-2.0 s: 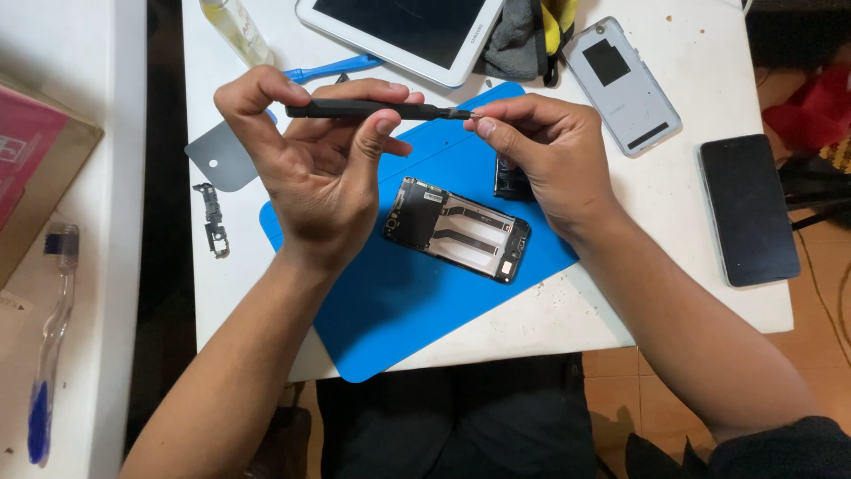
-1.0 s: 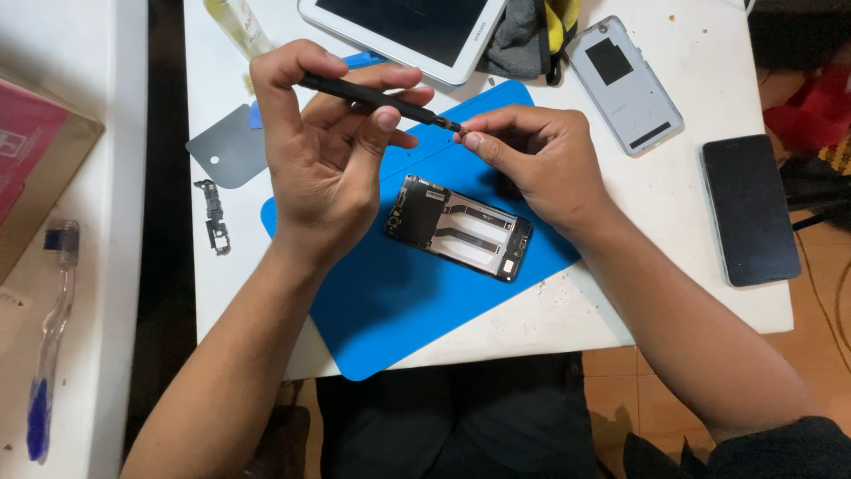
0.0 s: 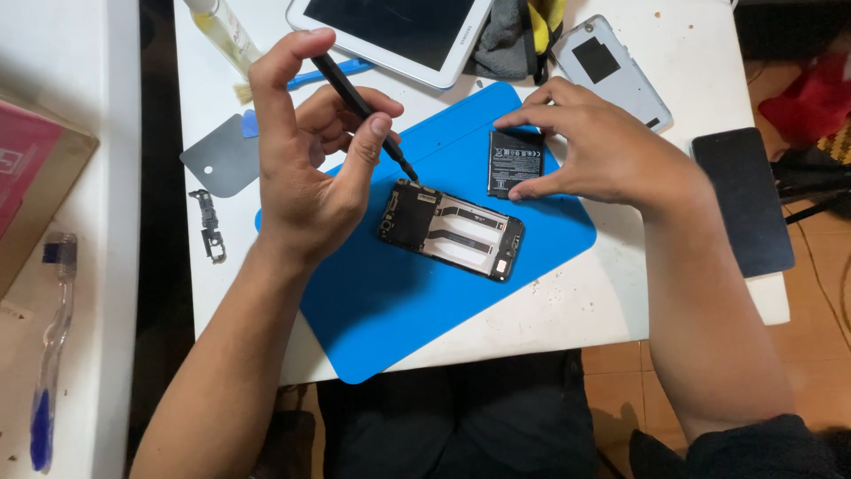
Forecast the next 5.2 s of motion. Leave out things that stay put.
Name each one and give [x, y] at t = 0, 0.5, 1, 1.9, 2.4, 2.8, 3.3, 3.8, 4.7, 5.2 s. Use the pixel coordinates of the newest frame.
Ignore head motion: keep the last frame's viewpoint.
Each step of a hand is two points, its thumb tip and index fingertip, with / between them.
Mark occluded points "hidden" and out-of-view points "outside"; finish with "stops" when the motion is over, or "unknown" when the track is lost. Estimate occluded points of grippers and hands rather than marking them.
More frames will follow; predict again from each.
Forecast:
black precision screwdriver: [364, 114] [369, 120] [414, 156] [421, 182] [416, 191] [408, 184] [410, 197] [413, 191] [407, 191] [405, 191]
black phone battery: [516, 165] [517, 169] [505, 162] [504, 164] [500, 164] stops
left hand: [388, 121]/[332, 46] [392, 127]/[348, 55] [434, 189]/[432, 124] [443, 209]/[444, 159] [427, 198]/[435, 169] [424, 190]/[444, 146] [421, 197]/[442, 189] [432, 210]/[409, 188] [421, 206]/[399, 181] [423, 204]/[427, 176]
right hand: [518, 195]/[498, 123] [530, 203]/[495, 131] [499, 195]/[480, 135] [485, 181]/[476, 135] [483, 179]/[475, 133] stops

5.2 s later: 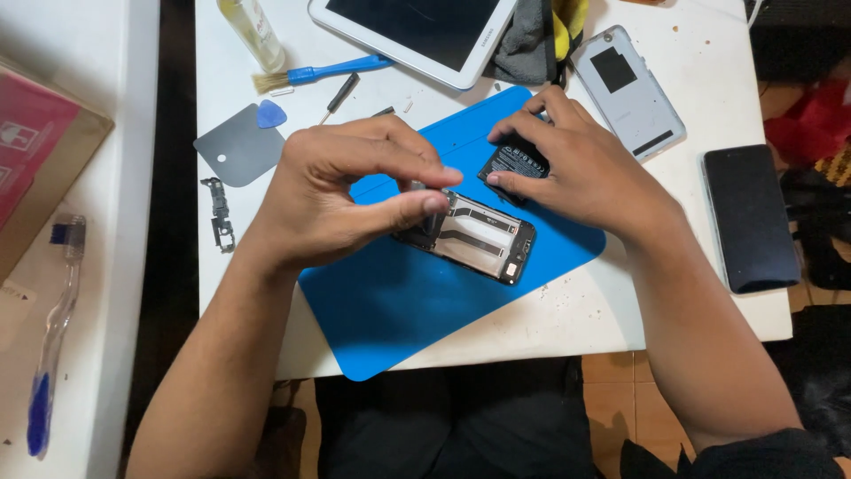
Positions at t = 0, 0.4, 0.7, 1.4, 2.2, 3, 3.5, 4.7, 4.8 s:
black precision screwdriver: [429, 190] [429, 187] [428, 192] [429, 198] [430, 189] [361, 89] [405, 116] [395, 106] [392, 101]
black phone battery: [516, 166] [515, 166] [514, 165] [516, 161] [512, 166] [525, 174] [527, 176] [536, 168] [536, 168]
left hand: [446, 204]/[453, 176] [448, 200]/[430, 180] [428, 196]/[447, 187] [428, 204]/[419, 200] [445, 205]/[463, 176] [376, 81]/[355, 69] [423, 119]/[406, 100] [400, 95]/[378, 84] [389, 88]/[370, 78]
right hand: [493, 181]/[493, 138] [492, 181]/[492, 136] [492, 180]/[495, 137] [490, 181]/[491, 137] [481, 161]/[477, 142] [494, 156]/[502, 142] [486, 160]/[490, 149] [478, 153]/[477, 148] [481, 146]/[482, 140]

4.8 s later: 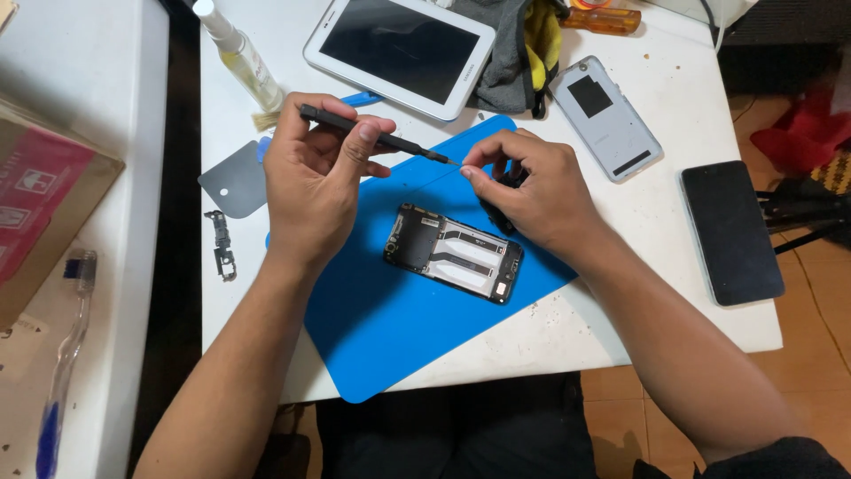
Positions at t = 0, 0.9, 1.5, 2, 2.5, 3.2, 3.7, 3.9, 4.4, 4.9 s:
black precision screwdriver: [376, 136] [389, 145] [399, 157] [391, 150] [383, 143] [383, 143] [378, 143] [376, 140] [386, 144] [386, 150]
left hand: [373, 124]/[356, 116] [391, 139]/[371, 126] [409, 165]/[395, 134] [415, 165]/[404, 140] [404, 151]/[388, 127] [407, 152]/[391, 129] [400, 157]/[384, 133] [391, 150]/[371, 131] [396, 158]/[378, 141] [396, 161]/[386, 156]
right hand: [465, 172]/[466, 166] [468, 179]/[470, 173] [470, 182]/[468, 180] [464, 180]/[461, 172] [466, 184]/[454, 172] [453, 202]/[453, 191] [464, 179]/[452, 169] [466, 169]/[458, 157] [472, 161]/[463, 153] [470, 158]/[460, 152]

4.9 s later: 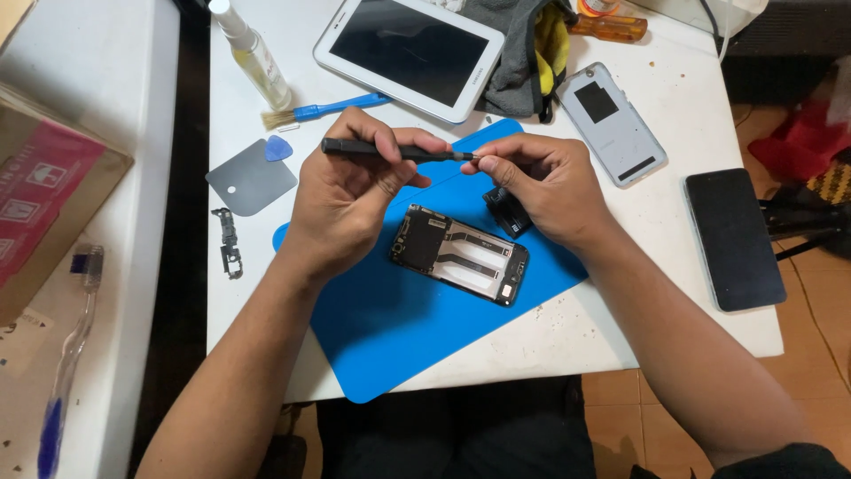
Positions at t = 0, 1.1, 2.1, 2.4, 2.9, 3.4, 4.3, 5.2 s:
black precision screwdriver: [398, 152] [387, 145] [371, 141] [376, 144] [380, 136] [385, 139] [381, 135] [409, 150]
opened phone chassis: [460, 254] [455, 255] [466, 230] stops
left hand: [409, 163]/[399, 157] [407, 153]/[401, 129] [385, 144]/[382, 131] [391, 148]/[388, 134] [394, 141]/[383, 123] [401, 146]/[390, 125] [402, 152]/[381, 120] [422, 172]/[419, 145]
right hand: [480, 161]/[469, 155] [445, 302]/[432, 199] [445, 259]/[446, 167] [447, 258]/[447, 174] [445, 213]/[447, 194] [452, 203]/[452, 194] [463, 187]/[455, 163] [466, 198]/[455, 179]

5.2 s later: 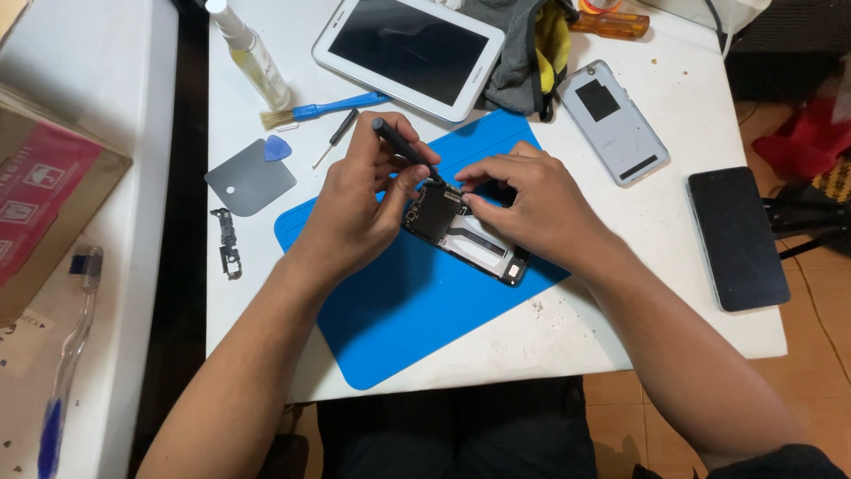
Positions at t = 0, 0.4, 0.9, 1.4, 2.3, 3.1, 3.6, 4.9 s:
black precision screwdriver: [407, 150] [404, 149] [390, 139] [385, 138] [401, 162] [410, 170] [418, 170] [439, 169]
left hand: [421, 172]/[417, 145] [417, 167]/[405, 139] [412, 153]/[388, 130] [408, 153]/[379, 128] [430, 181]/[431, 159] [428, 183]/[438, 177] [434, 184]/[442, 168] [440, 187]/[462, 178]
right hand: [465, 198]/[454, 179] [465, 201]/[455, 187] [462, 195]/[458, 174] [465, 174]/[464, 165] [488, 150]/[480, 143] [525, 134]/[516, 127] [523, 137]/[514, 134] [521, 128]/[512, 123]

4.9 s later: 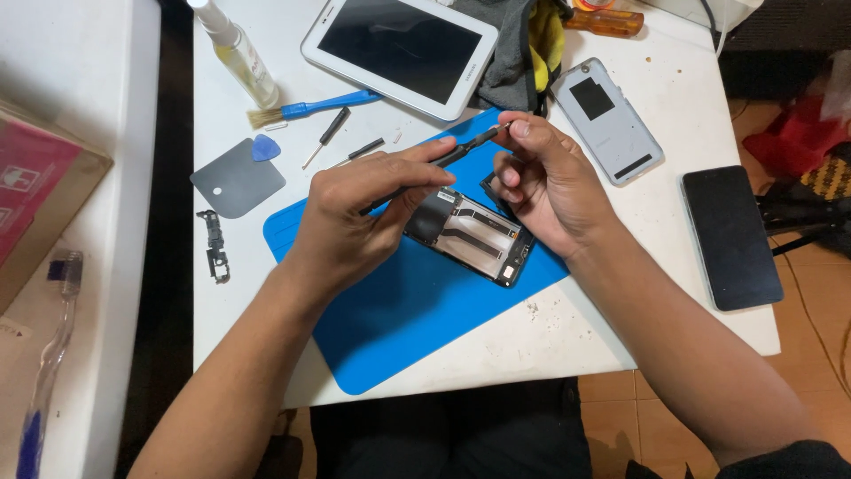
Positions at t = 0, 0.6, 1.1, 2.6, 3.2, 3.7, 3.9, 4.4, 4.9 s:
black precision screwdriver: [428, 169] [426, 165] [372, 145] [399, 147] [407, 151] [414, 156] [409, 154] [398, 147] [390, 143]
left hand: [430, 187]/[452, 178] [434, 185]/[447, 167] [390, 158]/[373, 139] [412, 166]/[411, 112] [417, 170]/[422, 120] [420, 173]/[428, 124] [417, 171]/[422, 117] [408, 162]/[406, 107] [404, 151]/[390, 111]
right hand: [512, 127]/[503, 121] [508, 133]/[490, 116] [478, 166]/[467, 156] [437, 271]/[432, 188] [435, 271]/[433, 192] [435, 271]/[437, 200] [435, 270]/[437, 199] [430, 259]/[437, 189] [445, 212]/[447, 203]

